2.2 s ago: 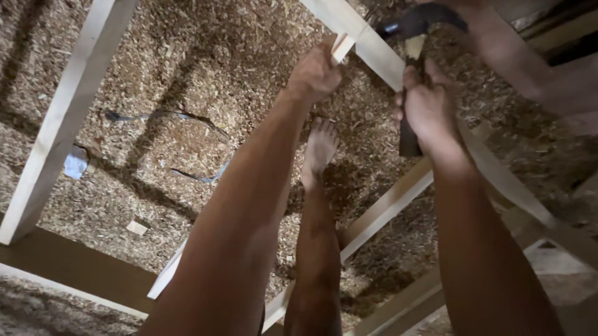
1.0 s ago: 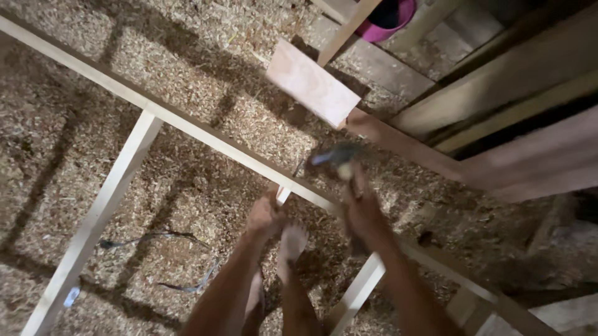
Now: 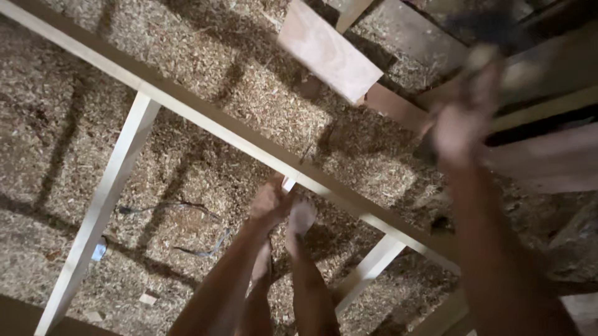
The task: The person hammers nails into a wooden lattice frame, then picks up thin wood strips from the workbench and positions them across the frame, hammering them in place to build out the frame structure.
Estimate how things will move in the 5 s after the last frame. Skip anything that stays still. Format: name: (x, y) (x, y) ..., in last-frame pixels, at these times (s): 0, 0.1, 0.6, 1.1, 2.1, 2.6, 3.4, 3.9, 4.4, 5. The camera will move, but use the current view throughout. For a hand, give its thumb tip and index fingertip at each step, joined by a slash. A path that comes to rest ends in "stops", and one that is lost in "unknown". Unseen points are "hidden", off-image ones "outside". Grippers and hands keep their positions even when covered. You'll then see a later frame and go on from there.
claw hammer: (480, 61) (349, 144) (347, 131) (408, 167) (337, 222) (319, 216) (324, 220) (353, 151) (333, 141) (485, 89)
thin wooden slat: (288, 185) (287, 186) (289, 181) (289, 183) (284, 186) (280, 187) (275, 192) (284, 177) (281, 186) (282, 189)
left hand: (299, 188)/(292, 183) (298, 186)/(294, 180) (297, 185)/(296, 178) (293, 197)/(279, 190) (276, 209)/(273, 196) (273, 206)/(268, 195) (282, 208)/(268, 199) (292, 182)/(280, 181) (291, 190)/(277, 185) (294, 194)/(281, 185)
right hand: (413, 100)/(411, 91) (379, 133)/(378, 126) (365, 145)/(365, 142) (391, 183)/(391, 188) (327, 222)/(321, 221) (309, 223)/(314, 217) (324, 225)/(317, 226) (356, 168)/(361, 149) (366, 127)/(370, 115) (415, 118)/(413, 116)

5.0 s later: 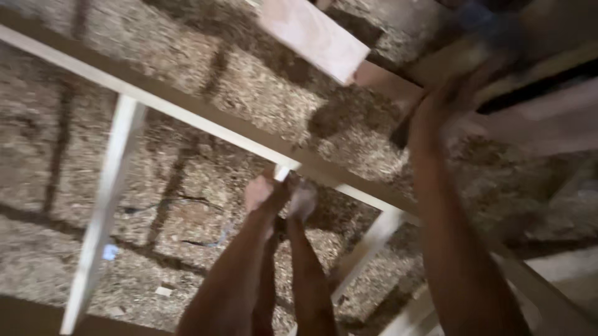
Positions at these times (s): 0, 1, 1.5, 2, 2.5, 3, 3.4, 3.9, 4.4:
claw hammer: (481, 51) (326, 146) (359, 92) (396, 50) (324, 128) (333, 117) (373, 91) (434, 60) (327, 135)
left hand: (293, 177)/(280, 170) (290, 176)/(278, 172) (301, 170)/(285, 161) (298, 171)/(284, 165) (298, 172)/(286, 170) (296, 171)/(287, 171) (281, 188)/(275, 184) (280, 184)/(276, 180) (292, 184)/(275, 185)
right hand: (409, 89)/(408, 88) (330, 158)/(329, 137) (373, 96)/(373, 74) (368, 83)/(362, 74) (344, 106)/(335, 108) (340, 131)/(335, 121) (374, 109)/(373, 91) (383, 77)/(380, 77) (349, 116)/(348, 111)

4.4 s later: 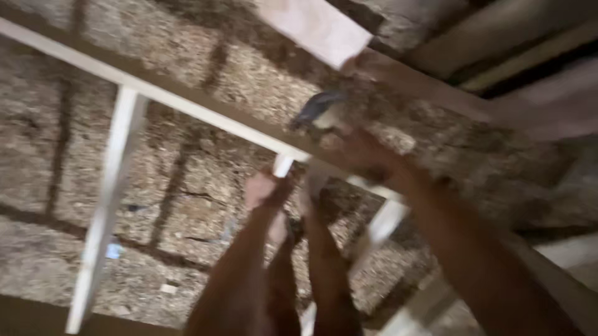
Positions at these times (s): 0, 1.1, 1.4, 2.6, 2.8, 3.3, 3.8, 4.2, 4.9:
claw hammer: (327, 120) (320, 126) (328, 125) (338, 221) (305, 227) (223, 234) (164, 268) (154, 289) (160, 304)
thin wooden slat: (282, 166) (280, 168) (284, 162) (282, 167) (273, 196) (272, 207) stops
left hand: (292, 174)/(276, 175) (290, 174)/(278, 173) (301, 177)/(281, 175) (285, 203)/(266, 199) (264, 232)/(249, 206) (166, 265)/(154, 241) (95, 314)/(86, 286) (108, 329)/(100, 300) outside
right hand: (350, 99)/(348, 94) (331, 126)/(327, 110) (338, 140)/(336, 112) (326, 221)/(318, 218) (298, 240)/(293, 235) (225, 249)/(223, 247) (171, 282)/(165, 271) (165, 317)/(165, 299) (175, 317)/(170, 301)

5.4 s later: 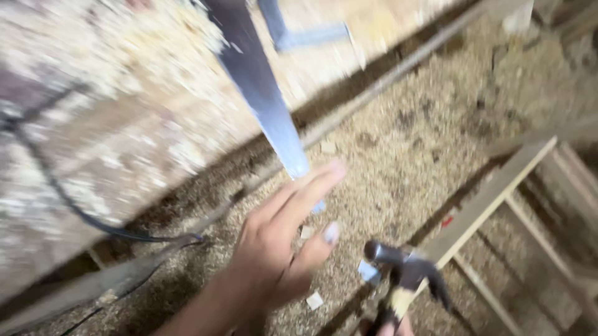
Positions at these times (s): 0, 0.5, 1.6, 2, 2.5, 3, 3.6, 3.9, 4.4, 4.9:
claw hammer: (400, 301) (263, 59) (252, 61) (250, 52) (252, 55) (381, 95) outside outside outside outside
left hand: (323, 226)/(330, 176) (236, 86)/(208, 45) (230, 69)/(192, 20) (226, 54)/outside (233, 24)/outside (296, 24)/outside outside outside outside outside
right hand: (381, 293)/(375, 286) (252, 77)/(275, 45) (240, 72)/(266, 48) (238, 64)/(264, 35) (240, 60)/(257, 58) (342, 117)/(364, 111) (590, 211)/(589, 203) outside outside outside

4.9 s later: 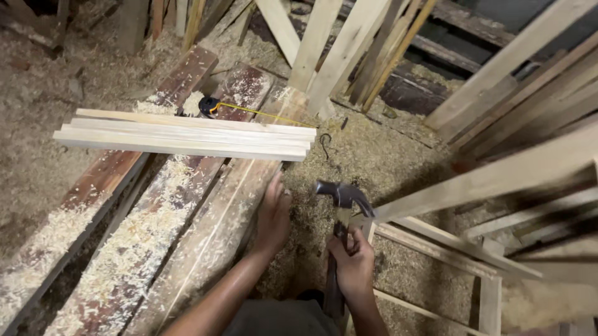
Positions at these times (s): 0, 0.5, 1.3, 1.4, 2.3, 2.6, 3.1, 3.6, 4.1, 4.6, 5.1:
claw hammer: (343, 217) (343, 138) (271, 117) (268, 118) (287, 90) (286, 57) (295, 97) (294, 193) (333, 298) outside outside
pale wooden board: (194, 122) (194, 122) (208, 124) (209, 124) (261, 119) (234, 98) (268, 207) outside outside outside outside
left hand: (286, 194)/(279, 173) (289, 148)/(275, 140) (244, 129)/(224, 133) (246, 134)/(226, 140) (250, 97)/(246, 107) (245, 75)/(232, 86) (310, 219)/(278, 174) outside outside outside outside
right hand: (331, 238)/(332, 233) (339, 154)/(342, 150) (268, 135)/(266, 127) (267, 137)/(266, 126) (301, 107)/(291, 101) (296, 76)/(288, 78) (328, 111)/(295, 119) (331, 183)/(305, 217) (360, 262)/(344, 303) outside outside

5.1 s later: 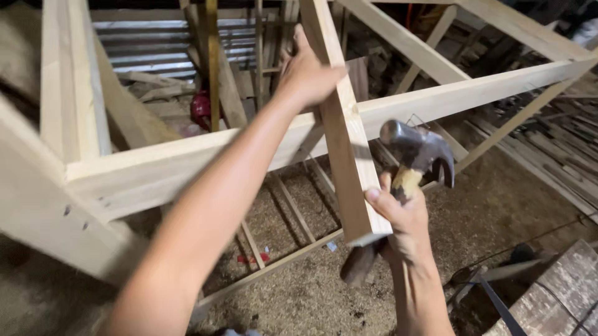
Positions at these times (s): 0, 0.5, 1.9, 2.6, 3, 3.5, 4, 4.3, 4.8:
claw hammer: (406, 182) (375, 174) (326, 105) (320, 90) (321, 91) (333, 107) (348, 91) (338, 102) (351, 99)
pale wooden board: (336, 93) (313, 68) (237, 22) (236, 18) (238, 21) (243, 16) (241, 21) (239, 19) (240, 24)
left hand: (343, 70)/(294, 25) (325, 50)/(314, 48) (260, 39)/(254, 35) (262, 35)/(252, 28) (278, 57)/(229, 22) (278, 56)/(230, 22) (278, 57)/(233, 23) (278, 56)/(233, 22) (280, 66)/(234, 33)
right hand: (370, 194)/(389, 200) (344, 161)/(354, 177) (297, 96)/(297, 105) (290, 88)/(293, 100) (295, 83)/(295, 96) (314, 91)/(312, 115) (338, 82)/(333, 101) (323, 96)/(329, 84) (333, 94)/(333, 78)

